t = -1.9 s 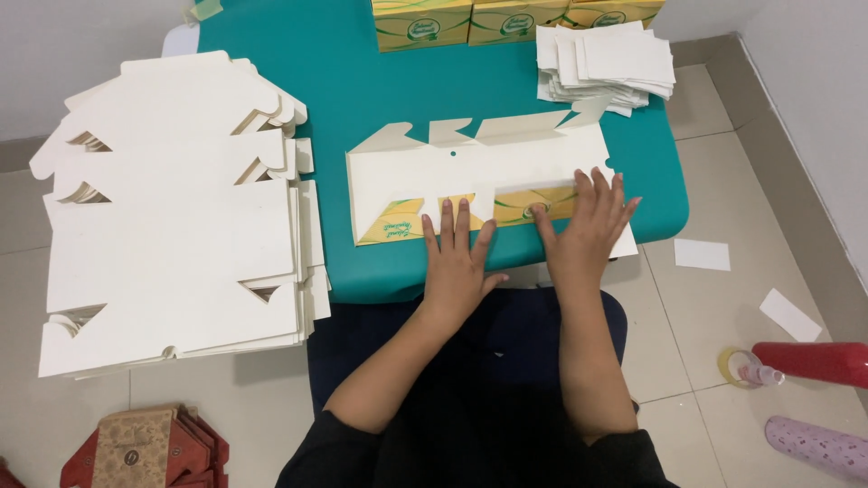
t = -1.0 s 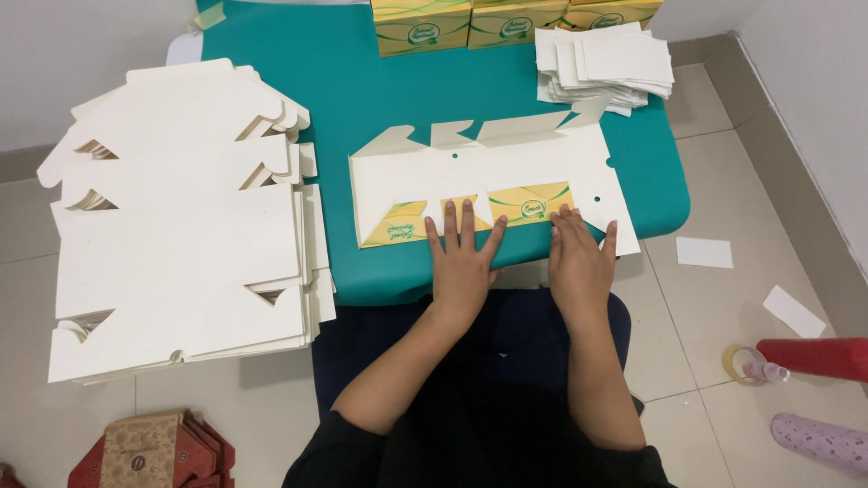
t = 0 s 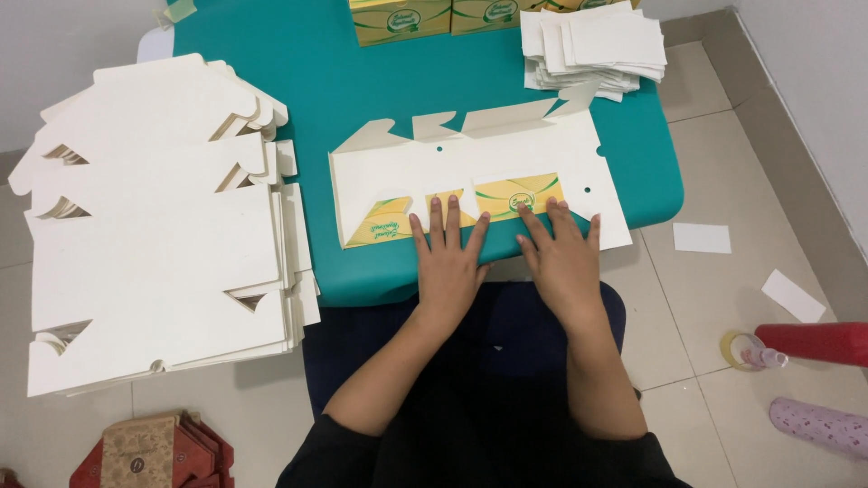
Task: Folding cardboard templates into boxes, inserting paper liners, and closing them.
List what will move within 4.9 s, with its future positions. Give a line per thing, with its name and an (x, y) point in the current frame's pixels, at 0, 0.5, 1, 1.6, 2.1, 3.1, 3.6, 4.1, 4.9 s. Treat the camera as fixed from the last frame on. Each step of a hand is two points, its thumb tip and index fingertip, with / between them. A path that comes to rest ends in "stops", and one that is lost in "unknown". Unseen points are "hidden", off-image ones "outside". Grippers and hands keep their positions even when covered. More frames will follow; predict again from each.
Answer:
yellow and white cardboard snack box: (471, 174) (471, 174) (472, 172) (471, 175) (459, 180) (452, 175) (440, 174) (419, 148) (418, 145)
left hand: (490, 262)/(487, 214) (491, 262)/(483, 213) (493, 264)/(483, 215) (489, 269)/(480, 221) (468, 275)/(456, 228) (555, 309)/(567, 253) (477, 223)/(475, 197) (472, 184)/(472, 169) (471, 180)/(474, 168)
right hand: (519, 236)/(522, 208) (528, 238)/(541, 215) (530, 241)/(540, 215) (535, 250)/(545, 213) (589, 250)/(627, 203) (583, 216)/(599, 197) (548, 214)/(545, 212) (526, 169)/(518, 162) (520, 167)/(497, 153)

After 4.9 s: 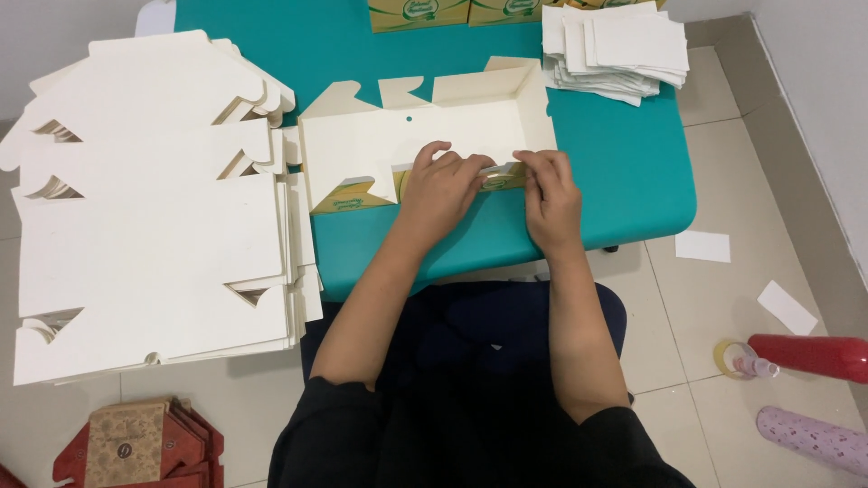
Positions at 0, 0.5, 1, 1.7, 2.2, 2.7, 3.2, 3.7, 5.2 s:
yellow and white cardboard snack box: (429, 138) (425, 138) (427, 137) (442, 110) (454, 114) (454, 147) (445, 126) (487, 126) (489, 130)
left hand: (482, 177)/(486, 165) (427, 209)/(400, 172) (431, 195)/(430, 196) (482, 172)/(487, 170) (479, 183)/(491, 178) (415, 203)/(420, 213) (481, 227)/(453, 165) (446, 201)/(450, 183) (429, 202)/(424, 192)
right hand: (535, 167)/(512, 151) (519, 170)/(503, 157) (518, 171)/(502, 160) (522, 170)/(508, 159) (579, 161)/(571, 137) (546, 168)/(533, 149) (486, 186)/(497, 165) (475, 189)/(478, 176) (486, 191)/(470, 177)

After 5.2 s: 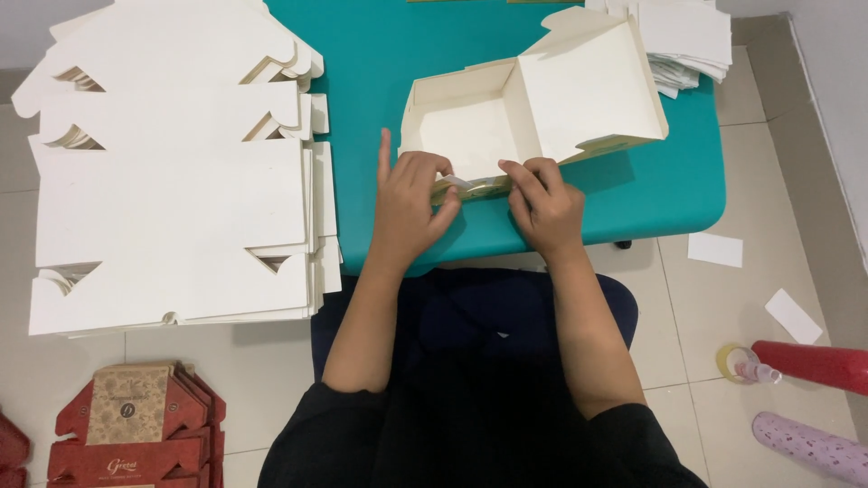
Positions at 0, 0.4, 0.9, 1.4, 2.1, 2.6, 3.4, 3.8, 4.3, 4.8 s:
yellow and white cardboard snack box: (526, 114) (527, 113) (529, 112) (517, 113) (466, 98) (471, 93) (472, 83) (472, 88) (470, 94) (464, 88)
white paper liner: (684, 31) (684, 31) (684, 31) (684, 31) (684, 31) (684, 37) (692, 34) (701, 29) (488, 123) (468, 155)
left hand: (457, 183)/(452, 173) (458, 183)/(466, 162) (484, 183)/(478, 187) (439, 188)/(423, 140) (469, 217)/(441, 164) (456, 199)/(442, 149) (455, 196)/(439, 147) (461, 203)/(436, 146) (459, 208)/(427, 140) (424, 181)/(400, 130)
right hand: (516, 177)/(501, 161) (511, 181)/(498, 166) (514, 184)/(498, 168) (476, 241)/(516, 191) (554, 167)/(544, 140) (636, 71)/(643, 50) (648, 72)/(661, 43) (689, 53)/(700, 28) (463, 142)/(457, 134) (449, 152)/(457, 155)

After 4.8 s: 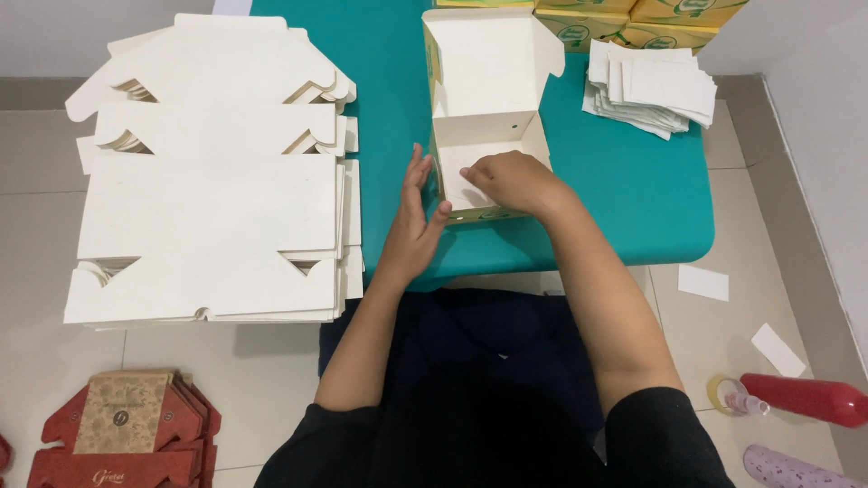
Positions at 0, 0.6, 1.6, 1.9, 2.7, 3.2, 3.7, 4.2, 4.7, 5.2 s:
yellow and white cardboard snack box: (488, 119) (490, 135) (506, 177) (509, 180) stops
white paper liner: (488, 179) (485, 186) (499, 201) (499, 200) (500, 202) (501, 203) hidden hidden hidden hidden
left hand: (450, 199)/(430, 153) (406, 110)/(414, 106) (461, 167)/(448, 117) (465, 169)/(452, 120) (465, 170)/(452, 121) (465, 178)/(457, 125) (484, 228)/(474, 166) (461, 228)/(472, 210) (460, 228)/(452, 219) (458, 227)/(444, 202)
right hand: (471, 175)/(476, 179) (602, 59)/(572, 69) (588, 170)/(573, 120) (589, 170)/(574, 120) (581, 175)/(570, 125) (561, 179)/(566, 128) (538, 225)/(552, 169) (558, 223)/(556, 196) (576, 214)/(586, 204) (567, 217)/(580, 197)

